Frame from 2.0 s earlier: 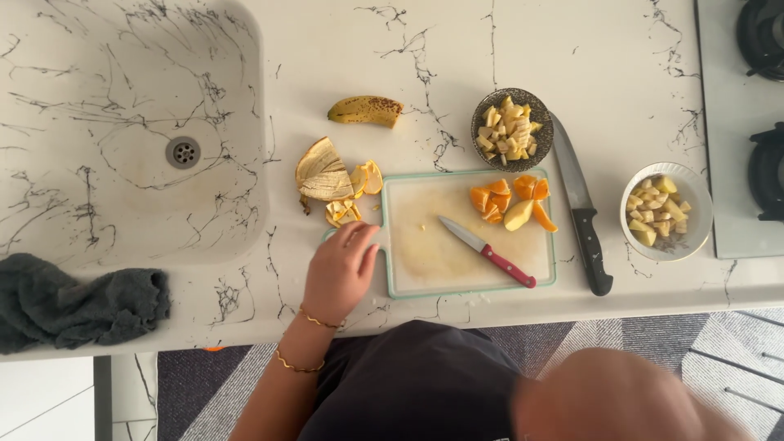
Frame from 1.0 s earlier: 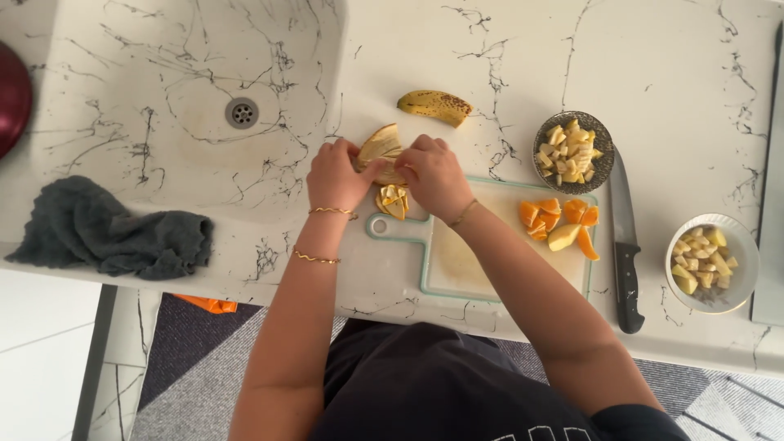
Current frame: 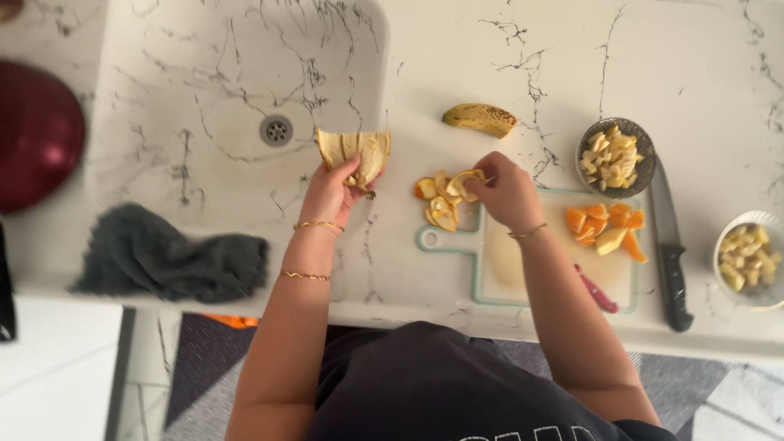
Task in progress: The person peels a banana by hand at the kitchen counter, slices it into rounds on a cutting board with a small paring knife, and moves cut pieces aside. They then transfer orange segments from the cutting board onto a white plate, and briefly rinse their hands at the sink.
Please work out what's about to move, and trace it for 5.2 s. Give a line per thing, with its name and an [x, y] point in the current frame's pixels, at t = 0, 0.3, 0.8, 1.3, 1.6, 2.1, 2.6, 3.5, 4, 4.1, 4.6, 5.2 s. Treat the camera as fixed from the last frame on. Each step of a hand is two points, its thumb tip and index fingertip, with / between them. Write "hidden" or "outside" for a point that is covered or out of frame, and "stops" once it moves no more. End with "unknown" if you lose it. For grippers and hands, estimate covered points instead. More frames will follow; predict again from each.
banana peel: [355, 153] [364, 163] [363, 166] [372, 158] [371, 158] [374, 161] [371, 160] [365, 166] stops
large orange peel piece: [466, 184] [475, 176] [359, 166] [363, 152] [362, 153] hidden hidden hidden hidden hidden hidden hidden
small orange peel scraps: [437, 205] [437, 205] [437, 205] [448, 189] [438, 184] [417, 168] [362, 159] [365, 164] [349, 160] [353, 158] stops
left hand: [356, 160]/[363, 150] [362, 167]/[370, 164] [355, 137]/[386, 155] [363, 146]/[377, 149] [365, 148]/[378, 140] [367, 153]/[379, 144] [358, 150]/[376, 141] [355, 153]/[372, 150] [350, 149]/[372, 152] [358, 154]/[371, 153] [357, 151]/[369, 151] [352, 160]/[373, 153]
right hand: [468, 184]/[479, 173] [476, 172]/[481, 165] [366, 153]/[376, 141] [451, 201]/[474, 178] [448, 188]/[460, 173] [436, 164]/[438, 150] [386, 175]/[390, 158] [376, 163]/[388, 156] [359, 161]/[372, 153] [372, 157]/[381, 148] [407, 195]/[428, 182] [380, 159]/[382, 148]

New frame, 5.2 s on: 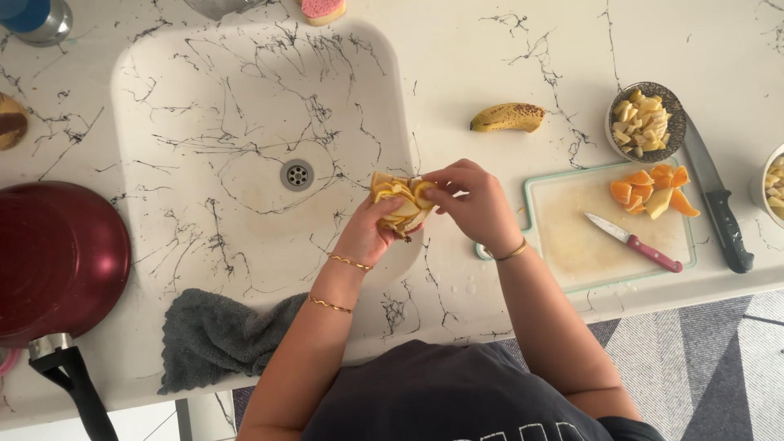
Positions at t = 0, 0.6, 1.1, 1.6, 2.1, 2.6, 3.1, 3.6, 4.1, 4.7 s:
banana peel: [401, 201] [399, 199] [402, 205] [353, 233] outside outside outside outside outside hidden
small orange peel scraps: [404, 194] [402, 195] [403, 201] [356, 229] [31, 296] outside outside hidden hidden hidden
left hand: [395, 197]/[408, 183] [386, 191]/[403, 178] [387, 202]/[404, 187] [347, 226]/[370, 204] outside/[30, 275] outside outside outside [197, 110]/[219, 100] [314, 57]/[323, 48]
right hand: [428, 192]/[426, 180] [512, 214]/[516, 201] [488, 202]/[490, 197] [379, 229]/[359, 214] [214, 277]/[178, 235] [168, 263]/[149, 239] [178, 246]/[168, 222] [284, 153]/[297, 152] [252, 5]/outside [280, 82]/[277, 52]

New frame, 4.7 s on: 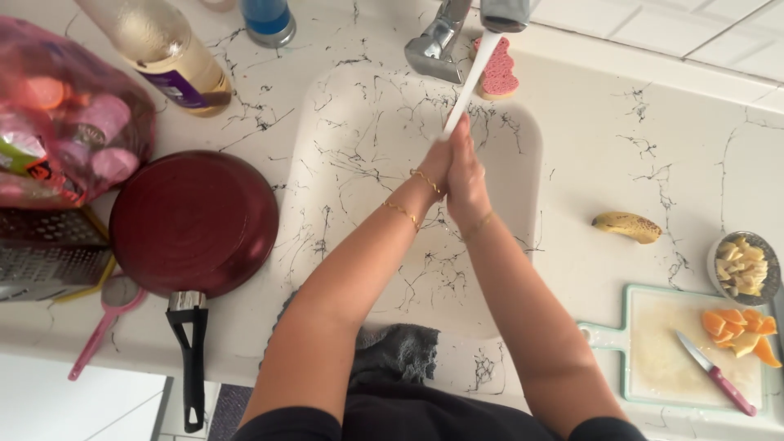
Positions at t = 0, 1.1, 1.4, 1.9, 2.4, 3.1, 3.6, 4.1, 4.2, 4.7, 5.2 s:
yellow hand towel: hidden hidden hidden hidden hidden hidden hidden hidden hidden [427, 432] [417, 401]
left hand: [459, 118]/[461, 113] [425, 143]/[445, 152] [446, 160]/[456, 154] [438, 128]/[447, 134] [472, 219]/[459, 208] [476, 189]/[470, 195] [416, 221]/[397, 236] [416, 252]/[410, 220] [412, 257]/[404, 253] [407, 344]/[416, 318] outside
right hand: [456, 130]/[455, 108] [430, 158]/[444, 158] [450, 115]/[436, 110] [420, 116]/[420, 118] [421, 160]/[391, 185] [457, 161]/[415, 172] [452, 232]/[465, 246] [440, 264]/[442, 251] [442, 273]/[441, 260] [433, 379]/[443, 374] [411, 396]/[424, 395]

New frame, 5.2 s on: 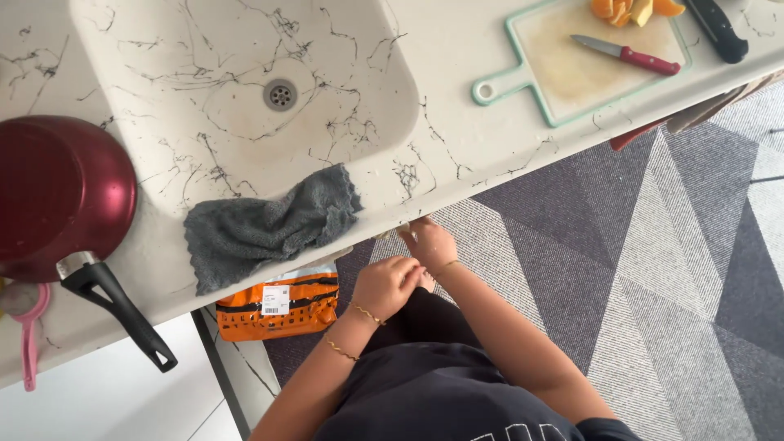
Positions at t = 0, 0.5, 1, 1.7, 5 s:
yellow hand towel: [405, 229] [423, 266] [418, 257] [393, 250] hidden
left hand: [422, 272]/[418, 268] [391, 249]/[406, 237] [386, 264]/[395, 238] [389, 229]/[420, 225] unknown
right hand: [401, 232]/[413, 227] [425, 233]/[412, 237] [378, 282]/[381, 240] [400, 276]/[394, 246] outside

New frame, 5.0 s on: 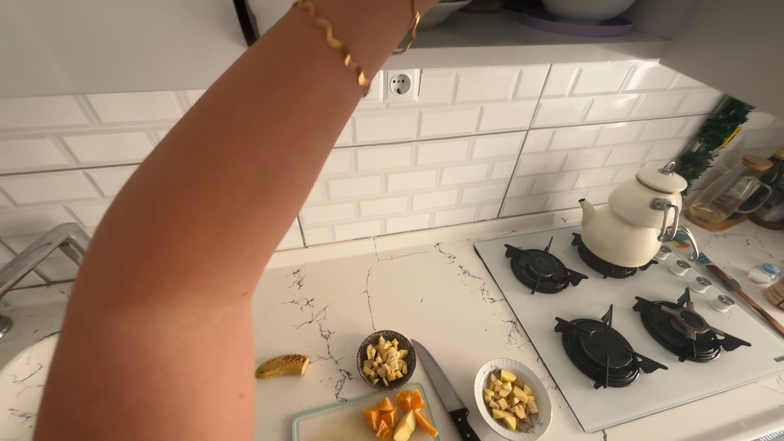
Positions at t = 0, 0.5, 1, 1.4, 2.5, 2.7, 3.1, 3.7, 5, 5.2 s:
red-handled paring knife: outside outside outside outside outside [415, 413] [414, 400] [405, 397] [406, 417] [390, 423]
white patterned plate: hidden [384, 292] [309, 402] outside outside outside outside outside outside outside
orange segment piece: [374, 418] [374, 418] [374, 418] [374, 418] [374, 418] [374, 418] [374, 418] [387, 407] outside outside
right hand: [780, 382]/[759, 390] [703, 224]/[686, 231] unknown

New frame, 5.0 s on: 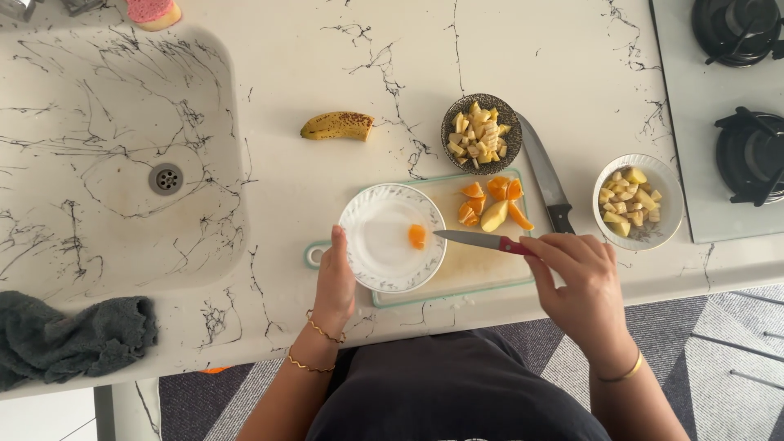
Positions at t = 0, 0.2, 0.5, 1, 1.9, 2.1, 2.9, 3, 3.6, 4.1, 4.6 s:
red-handled paring knife: [502, 244] [482, 249] [529, 233] [507, 232] [514, 241] [508, 235] [501, 228] [494, 230] [492, 232] [521, 224] [522, 222]
orange segment piece: [416, 236] [411, 234] [398, 234] [396, 238] [398, 234] [396, 236] [395, 232] [396, 233] [399, 238] [391, 241] [379, 249]
orange segment piece: [467, 214] [467, 214] [467, 214] [460, 219] [454, 220] [457, 220] [450, 208] [440, 208] [402, 213] [385, 220] [373, 226]
left hand: [335, 228]/[367, 225] [339, 229]/[371, 230] [326, 231]/[356, 230] [323, 236]/[355, 240] [327, 231]/[361, 247] [324, 233]/[354, 252] [324, 231]/[354, 254] [326, 231]/[354, 253] [324, 235]/[354, 227] [330, 233]/[360, 221] [327, 237]/[359, 233]
right hand: [527, 259]/[522, 241] [514, 264]/[507, 246] [559, 252]/[552, 235] [540, 250]/[526, 229] [547, 259]/[539, 238] [540, 255]/[530, 233] [527, 242]/[523, 227] [521, 241]/[516, 225] [527, 245]/[515, 230] [556, 240]/[544, 220] [553, 239]/[541, 218]

